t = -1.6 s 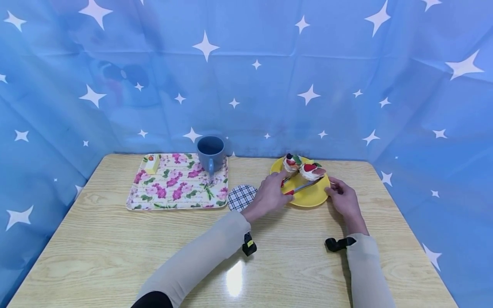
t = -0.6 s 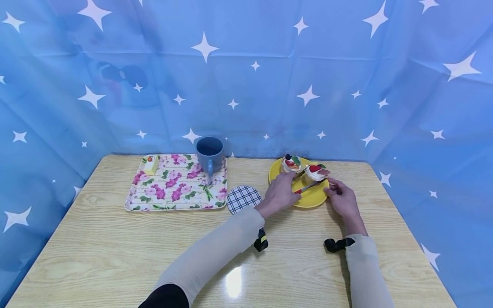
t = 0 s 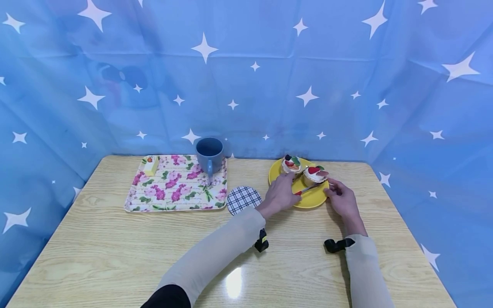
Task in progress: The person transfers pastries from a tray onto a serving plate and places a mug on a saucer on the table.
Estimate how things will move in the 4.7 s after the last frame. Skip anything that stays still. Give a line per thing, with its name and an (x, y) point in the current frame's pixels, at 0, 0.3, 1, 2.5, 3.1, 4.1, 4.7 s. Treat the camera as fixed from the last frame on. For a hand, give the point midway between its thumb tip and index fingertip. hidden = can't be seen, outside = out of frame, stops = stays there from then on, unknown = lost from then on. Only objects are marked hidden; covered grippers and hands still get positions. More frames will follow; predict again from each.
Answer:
metal tongs with red handles: (295, 188) (295, 188) (295, 190) (288, 192) (284, 196) (270, 195) (255, 191)
left hand: (305, 188) (305, 188) (306, 190) (299, 194) (295, 198) (279, 197) (265, 189)

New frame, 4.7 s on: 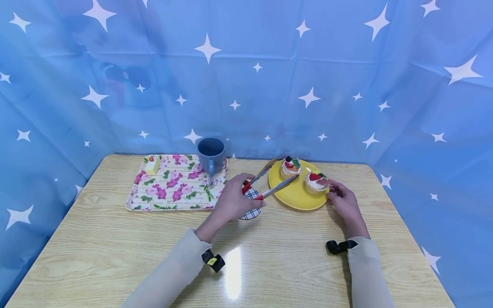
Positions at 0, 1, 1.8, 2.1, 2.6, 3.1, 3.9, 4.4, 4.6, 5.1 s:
metal tongs with red handles: (256, 191) (234, 183) (215, 180) (207, 180) (195, 178) (183, 177) (157, 175) (145, 178) (143, 179) (140, 181)
left hand: (266, 190) (243, 182) (224, 179) (216, 177) (203, 176) (190, 175) (164, 173) (151, 176) (149, 177) (146, 179)

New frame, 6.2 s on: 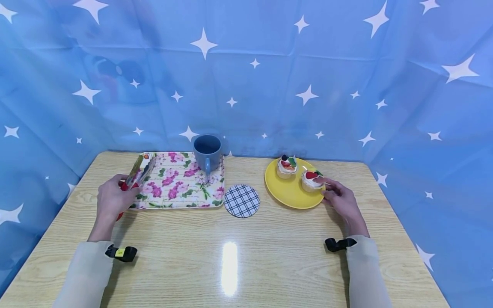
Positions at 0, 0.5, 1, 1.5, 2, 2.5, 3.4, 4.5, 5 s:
metal tongs with red handles: (132, 183) (132, 184) (132, 184) (137, 185) (141, 184) (147, 183) (155, 181) (180, 184) (195, 184)
small rectangular yellow and white cake slice: (145, 161) (143, 161) (145, 160) (151, 159) (158, 158) (165, 155) (178, 151) (208, 157) (224, 159)
left hand: (139, 183) (140, 183) (139, 183) (144, 184) (149, 184) (154, 181) (164, 179) (190, 183) (206, 183)

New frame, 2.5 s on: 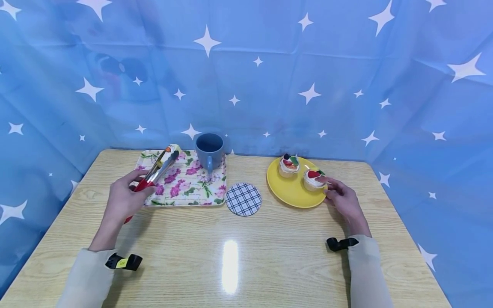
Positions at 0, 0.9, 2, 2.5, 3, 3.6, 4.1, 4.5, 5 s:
metal tongs with red handles: (149, 181) (157, 179) (183, 182) (198, 182) (212, 183) (229, 187) (244, 191) (252, 195) (260, 195)
small rectangular yellow and white cake slice: (168, 153) (180, 149) (210, 155) (226, 157) (240, 161) (256, 167) (271, 174) (279, 178) (287, 182)
left hand: (157, 179) (166, 177) (192, 182) (208, 182) (222, 183) (239, 188) (254, 193) (262, 196) (270, 198)

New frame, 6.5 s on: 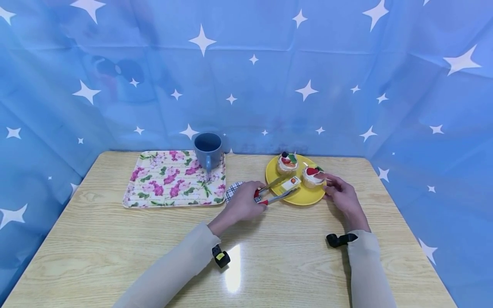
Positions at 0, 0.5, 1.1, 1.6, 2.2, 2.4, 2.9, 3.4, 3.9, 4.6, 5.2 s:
metal tongs with red handles: (263, 197) (256, 203) (238, 205) (219, 199) (204, 200) (198, 201) (183, 205) (165, 210) (152, 214) (140, 217) (139, 219)
left hand: (272, 198) (266, 202) (248, 204) (229, 199) (213, 199) (207, 200) (191, 204) (173, 207) (158, 211) (145, 214) (145, 217)

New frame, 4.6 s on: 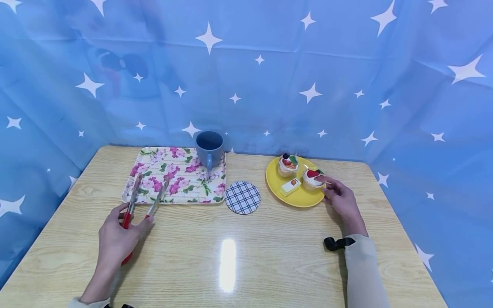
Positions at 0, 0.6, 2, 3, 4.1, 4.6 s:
left hand: (144, 211) (143, 214) (162, 191) (194, 174) (212, 165) (218, 164)
right hand: (332, 183) (332, 183) (336, 178) (317, 170) (290, 175) (272, 184)

